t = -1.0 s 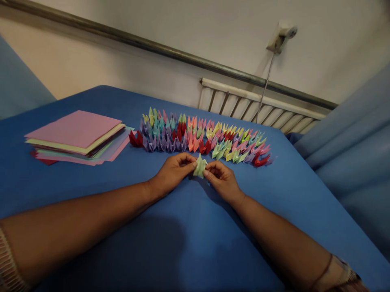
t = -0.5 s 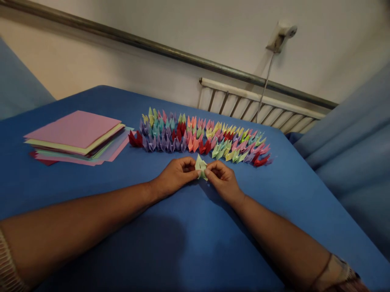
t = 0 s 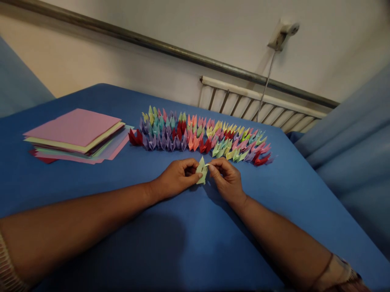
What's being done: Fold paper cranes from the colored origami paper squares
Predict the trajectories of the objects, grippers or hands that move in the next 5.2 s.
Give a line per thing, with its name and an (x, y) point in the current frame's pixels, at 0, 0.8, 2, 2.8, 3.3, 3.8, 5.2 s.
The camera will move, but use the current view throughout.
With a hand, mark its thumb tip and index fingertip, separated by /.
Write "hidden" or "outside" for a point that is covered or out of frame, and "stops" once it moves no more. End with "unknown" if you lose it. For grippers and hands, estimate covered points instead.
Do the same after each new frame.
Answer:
light green paper crane: (202, 171) (202, 174) (209, 170) (201, 161) (204, 166) (206, 163) (206, 162)
left hand: (204, 175)/(199, 177) (202, 174)/(202, 176) (206, 172)/(204, 169) (199, 162)/(194, 165) (203, 169)/(197, 171) (206, 173)/(204, 165) (204, 169)/(201, 165)
right hand: (210, 168)/(208, 169) (207, 171)/(210, 174) (212, 165)/(216, 167) (208, 169)/(211, 164) stops

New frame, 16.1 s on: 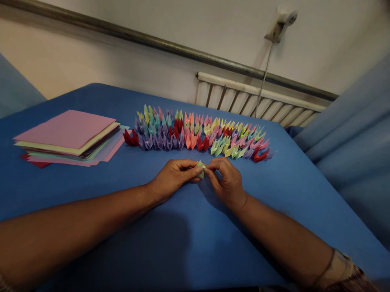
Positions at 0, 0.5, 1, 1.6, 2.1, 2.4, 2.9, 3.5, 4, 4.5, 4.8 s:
left hand: (205, 171)/(206, 170) (204, 169)/(203, 170) (202, 166)/(201, 169) (203, 167)/(202, 169) (203, 168)/(200, 169) (203, 168)/(200, 170) (203, 168)/(200, 169) (199, 164)/(199, 160) (201, 169)/(195, 164) (199, 166)/(197, 157) (200, 170)/(199, 168)

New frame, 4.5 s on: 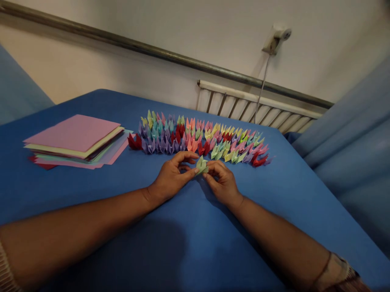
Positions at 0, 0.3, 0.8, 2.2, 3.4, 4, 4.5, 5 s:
light green paper crane: (202, 166) (202, 169) (203, 169) (200, 174) (202, 168) (202, 173) (201, 166) (203, 169)
left hand: (200, 170)/(199, 161) (202, 173)/(200, 172) (201, 173)/(199, 170) (196, 173)/(196, 175) (194, 169)/(196, 169) (195, 173)/(201, 173) (193, 167)/(196, 166) (196, 172)/(199, 171)
right hand: (205, 174)/(204, 174) (204, 175)/(203, 176) (201, 176)/(204, 173) (206, 175)/(206, 177) (211, 172)/(210, 173) stops

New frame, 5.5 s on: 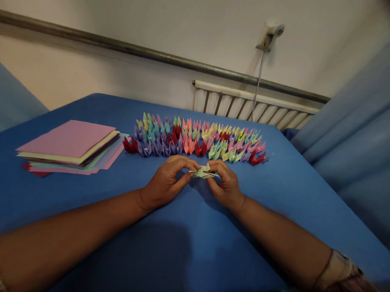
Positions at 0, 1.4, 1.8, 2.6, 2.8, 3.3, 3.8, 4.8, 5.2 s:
left hand: (194, 175)/(197, 172) (197, 175)/(198, 171) (197, 176)/(197, 171) (197, 174)/(197, 160) (197, 172)/(196, 164) (199, 174)/(196, 171) (198, 169)/(194, 171) (200, 174)/(198, 175) (199, 177)/(201, 167)
right hand: (209, 176)/(205, 175) (206, 175)/(204, 173) (202, 176)/(202, 177) (202, 177)/(204, 175) (199, 181)/(201, 174) (205, 174)/(206, 178) (208, 172)/(204, 171) (204, 173)/(208, 178) (210, 167)/(214, 172)

